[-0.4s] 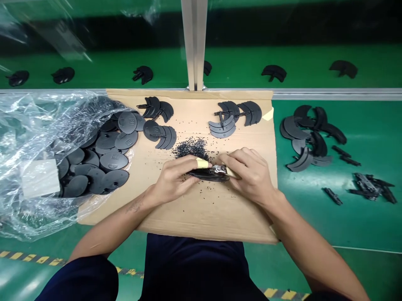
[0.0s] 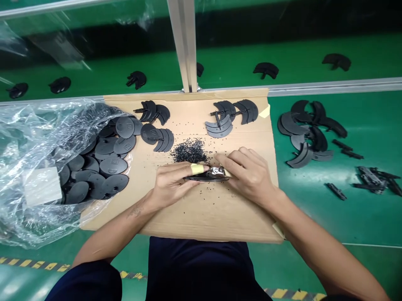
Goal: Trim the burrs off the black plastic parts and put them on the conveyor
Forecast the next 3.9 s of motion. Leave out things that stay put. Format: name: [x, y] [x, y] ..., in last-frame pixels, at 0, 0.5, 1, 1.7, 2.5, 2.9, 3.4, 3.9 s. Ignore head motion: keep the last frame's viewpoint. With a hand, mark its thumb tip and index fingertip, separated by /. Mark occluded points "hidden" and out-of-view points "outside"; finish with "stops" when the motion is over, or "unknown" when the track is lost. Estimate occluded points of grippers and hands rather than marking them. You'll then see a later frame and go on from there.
yellow-handled cutters: [221, 172] [221, 175] [228, 161] [233, 171] [236, 167] [232, 166] [237, 163] [242, 156]
black oval plastic assembly: [205, 176] [208, 181] [209, 168] [196, 151] [109, 84] [101, 79] stops
black curved plastic part with stem: [136, 79] [136, 79] [136, 79] [136, 79] [136, 79] [135, 61] [216, 168] [218, 161]
left hand: [205, 178]/[212, 165] [204, 181]/[212, 169] [197, 168]/[205, 160] [183, 142]/[187, 144] [116, 76]/[109, 71] [124, 67]/[127, 65] [198, 171]/[204, 170] [123, 175]/[116, 166]
right hand: [222, 162]/[213, 157] [224, 163]/[215, 163] [229, 154]/[217, 151] [228, 162]/[215, 157] [237, 160]/[220, 151] [234, 159]/[215, 154] [213, 164]/[216, 160] [218, 155]/[225, 156]

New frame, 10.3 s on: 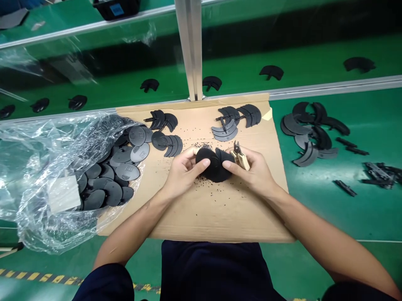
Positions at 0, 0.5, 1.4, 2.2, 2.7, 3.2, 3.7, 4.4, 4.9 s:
yellow-handled cutters: [239, 156] [240, 157] [242, 157] [240, 174] [238, 175] [238, 176] [242, 163] [229, 170] [237, 170]
black curved plastic part with stem: [221, 166] [219, 166] [221, 163] [216, 172] [215, 175] [217, 175] [204, 167] [210, 172] [208, 168]
black oval plastic disc: [207, 162] [201, 161] [213, 162] [211, 173] [211, 177] [213, 177] [202, 169] [208, 174] [206, 170]
left hand: [211, 156]/[207, 158] [203, 155]/[202, 149] [206, 159]/[210, 146] [217, 174]/[222, 160] [217, 175]/[222, 164] [216, 176]/[223, 163] [215, 173]/[216, 162] [217, 176]/[220, 165] [210, 168]/[212, 162]
right hand: [223, 159]/[226, 159] [221, 159]/[228, 160] [223, 160]/[227, 158] [224, 169]/[222, 169] [222, 170]/[219, 170] [222, 171]/[218, 171] [229, 161]/[222, 158] [233, 160]/[224, 163] [227, 164]/[222, 166]

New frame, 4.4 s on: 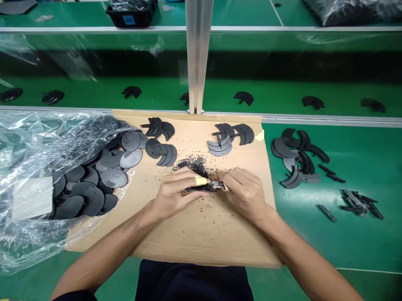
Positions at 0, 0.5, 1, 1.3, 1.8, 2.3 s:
yellow-handled cutters: [220, 186] [228, 186] [235, 176] [223, 183] [224, 184] [221, 187]
black curved plastic part with stem: [201, 186] [199, 182] [203, 182] [209, 188] [208, 188] [209, 191]
black oval plastic disc: [199, 189] [197, 184] [201, 185] [207, 190] [207, 190] [208, 194]
left hand: [208, 192]/[212, 181] [202, 183]/[204, 176] [192, 178]/[206, 173] [197, 184]/[211, 181] [200, 187]/[210, 181] [206, 191]/[212, 183]
right hand: [225, 176]/[215, 178] [218, 180]/[214, 181] [228, 172]/[223, 170] [222, 175]/[214, 172] stops

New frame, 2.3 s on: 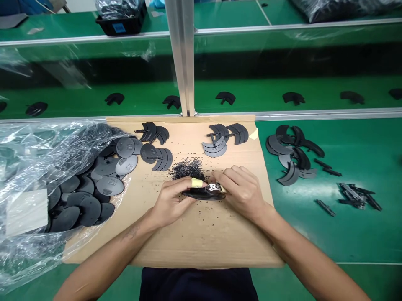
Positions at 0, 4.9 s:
yellow-handled cutters: [217, 187] [238, 180]
black curved plastic part with stem: [114, 99] [113, 286]
left hand: [201, 193]/[207, 185] [157, 215]/[164, 200]

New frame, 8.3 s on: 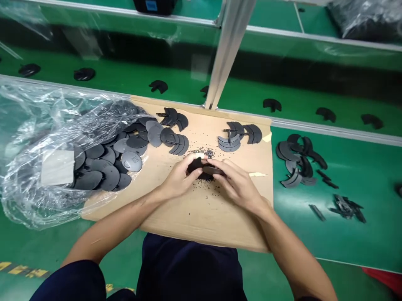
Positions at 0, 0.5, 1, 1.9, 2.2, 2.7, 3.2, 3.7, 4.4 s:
yellow-handled cutters: [254, 175] [254, 175] [254, 175] [254, 175] [254, 175] [254, 175] [254, 175] [254, 175] [241, 184]
black curved plastic part with stem: [202, 167] [209, 175] [209, 175] [208, 175] [207, 175] [208, 175] [205, 184] [205, 184] [193, 165]
black oval plastic disc: [212, 171] [210, 181] [209, 178] [207, 178] [206, 179] [206, 179] [205, 188] [204, 186] [192, 167]
left hand: [203, 168]/[207, 158] [211, 183]/[218, 169] [213, 181]/[215, 168] [212, 179]/[212, 170] [212, 173]/[210, 170] [211, 180]/[214, 171] [212, 191]/[218, 179] [213, 192]/[217, 178] [197, 159]/[197, 155]
right hand: [214, 174]/[207, 161] [214, 180]/[217, 174] [215, 179]/[218, 179] [211, 181]/[212, 183] [208, 181]/[216, 188] [210, 182]/[208, 183] [211, 187]/[207, 185] [210, 187]/[205, 183] [231, 190]/[235, 167]

